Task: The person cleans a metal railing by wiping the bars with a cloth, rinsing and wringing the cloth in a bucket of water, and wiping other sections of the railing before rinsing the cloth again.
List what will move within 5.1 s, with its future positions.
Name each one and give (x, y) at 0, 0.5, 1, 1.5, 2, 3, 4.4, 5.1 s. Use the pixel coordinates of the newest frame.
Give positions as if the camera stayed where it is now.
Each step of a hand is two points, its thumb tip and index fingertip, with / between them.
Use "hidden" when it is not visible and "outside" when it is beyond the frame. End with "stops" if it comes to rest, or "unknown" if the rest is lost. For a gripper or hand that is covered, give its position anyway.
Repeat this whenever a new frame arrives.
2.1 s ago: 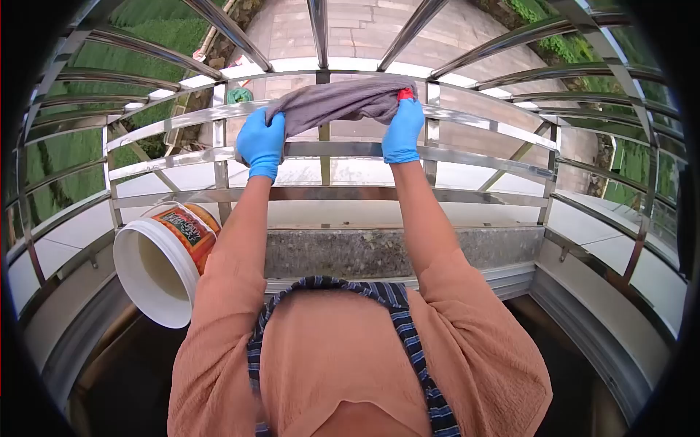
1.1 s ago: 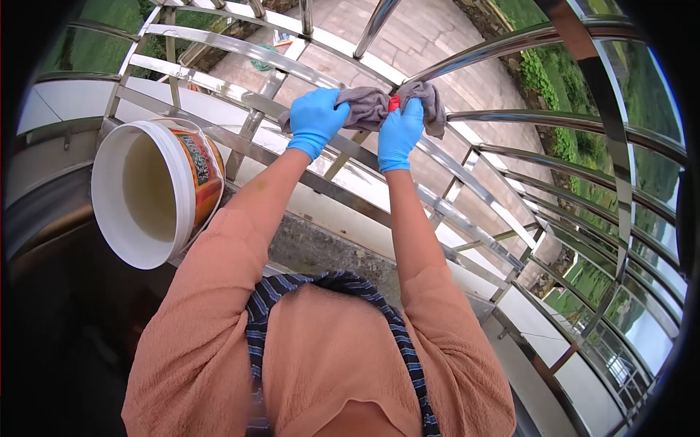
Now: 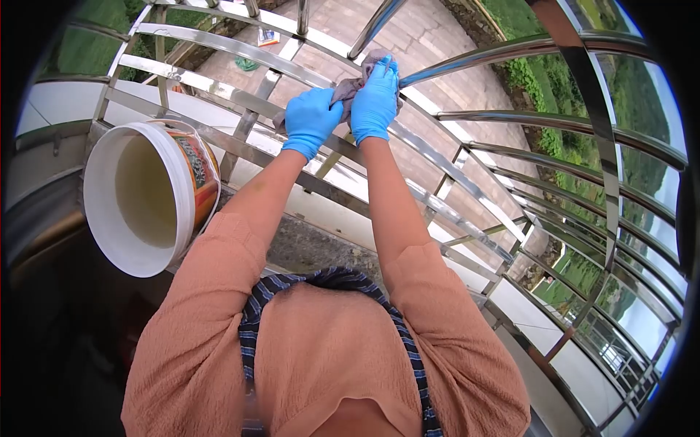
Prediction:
gray-purple cloth: (350, 91) (382, 116) (361, 108) (354, 102) (361, 104) (388, 165) (410, 186) (409, 191)
left hand: (339, 99)/(330, 101) (338, 104)/(332, 101) (340, 104)/(331, 101) (341, 104)/(333, 96) (341, 104)/(331, 101) (340, 154)/(351, 149) (363, 206)/(383, 180) (374, 211)/(374, 202)
right hand: (369, 77)/(388, 60) (430, 123)/(441, 109) (398, 101)/(400, 100) (384, 89)/(390, 89) (388, 97)/(391, 106) (405, 191)/(430, 167) (438, 201)/(438, 192) (426, 216)/(429, 205)

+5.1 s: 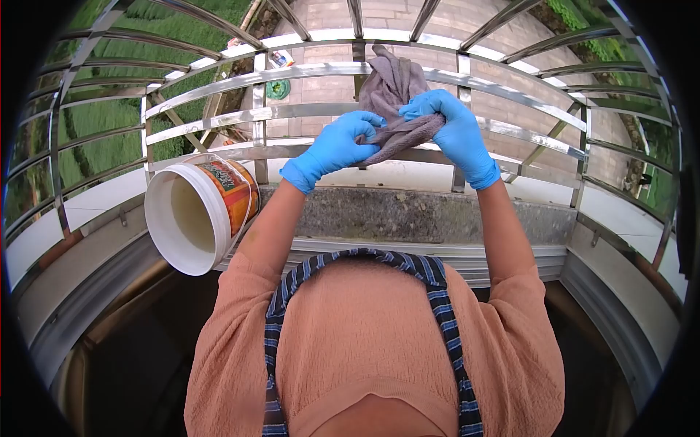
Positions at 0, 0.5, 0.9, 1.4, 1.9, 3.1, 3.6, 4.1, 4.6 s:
gray-purple cloth: (394, 109) (364, 84) (364, 86) (355, 86) (354, 94) (389, 75) (399, 80) (399, 79) (430, 79)
left hand: (376, 144)/(375, 137) (321, 44)/(314, 44) (346, 35)/(335, 43) (341, 43)/(330, 51) (348, 20)/(335, 24) (382, 49)/(369, 51) (411, 40)/(397, 44) (394, 55)/(383, 57) (414, 89)/(410, 90)
right hand: (422, 124)/(414, 110) (382, 44)/(383, 48) (364, 18)/(366, 21) (364, 20)/(371, 22) (367, 45)/(376, 52) (432, 28)/(432, 37) (408, 8)/(416, 14) (425, 42)/(430, 46) (454, 101)/(454, 92)

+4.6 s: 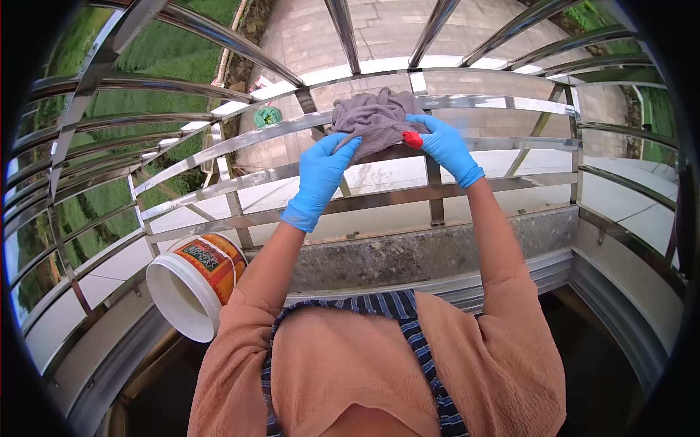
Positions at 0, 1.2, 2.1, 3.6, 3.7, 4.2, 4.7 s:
gray-purple cloth: (374, 120) (406, 121) (305, 163) (281, 140) (276, 146) (273, 160) (273, 167)
left hand: (355, 141)/(354, 140) (389, 211)/(388, 201) (273, 193)/(274, 186) (231, 142)/(231, 139) (230, 141)/(231, 138) (231, 142)/(236, 143) (233, 141)/(234, 137)
right hand: (407, 136)/(409, 121) (472, 64)/(460, 50) (299, 80)/(289, 65) (240, 75)/(248, 74) (238, 88)/(244, 86) (243, 112)/(240, 107) (213, 126)/(214, 121)

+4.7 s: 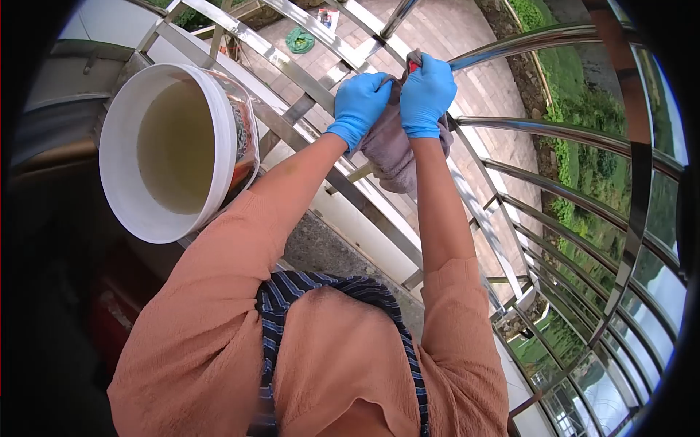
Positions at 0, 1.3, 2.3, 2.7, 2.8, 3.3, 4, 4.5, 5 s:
gray-purple cloth: (392, 147) (387, 137) (208, 207) (88, 283) (100, 226) (185, 155) (134, 189) (112, 192) (162, 175)
right hand: (412, 62)/(416, 61) (408, 47)/(404, 44) unknown

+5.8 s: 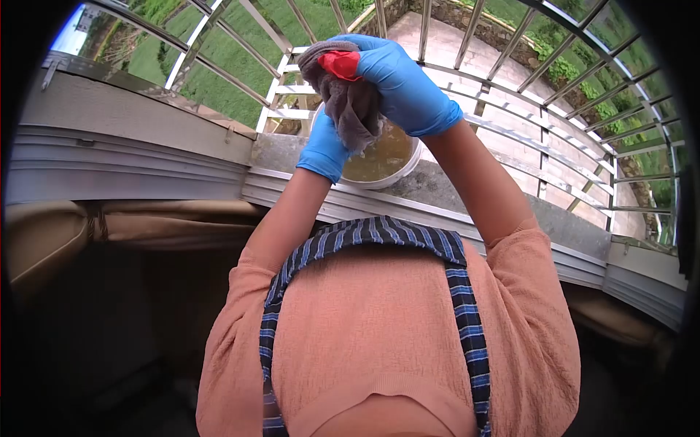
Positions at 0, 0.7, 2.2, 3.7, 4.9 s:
gray-purple cloth: (345, 98) (363, 101) (351, 139) (365, 108) (347, 120)
left hand: (380, 111)/(372, 78) (369, 97)/(373, 62) (319, 88)/(355, 90) (370, 117)/(378, 96) (386, 130)/(381, 97)
right hand: (338, 55)/(317, 55) (399, 66)/(373, 65) (326, 94)/(331, 51) (389, 62)/(410, 43) (352, 104)/(344, 54)

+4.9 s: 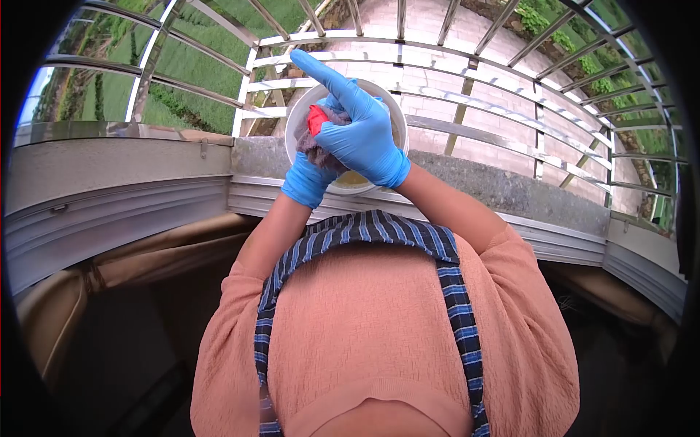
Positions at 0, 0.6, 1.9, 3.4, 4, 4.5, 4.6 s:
gray-purple cloth: (320, 137) (340, 116) (317, 166) (336, 117) (307, 130) (291, 145) (298, 141)
left hand: (367, 137)/(358, 98) (323, 104)/(332, 95) (276, 106)/(326, 98) (318, 91)/(337, 81) (284, 102)/(336, 93) (294, 111)/(330, 98) (299, 109)/(331, 96)
right hand: (323, 121)/(305, 64) (347, 84)/(343, 64) (312, 181)/(275, 124) (330, 79)/(337, 54) (286, 141)/(282, 43) (293, 149)/(253, 98) (294, 139)/(260, 88)

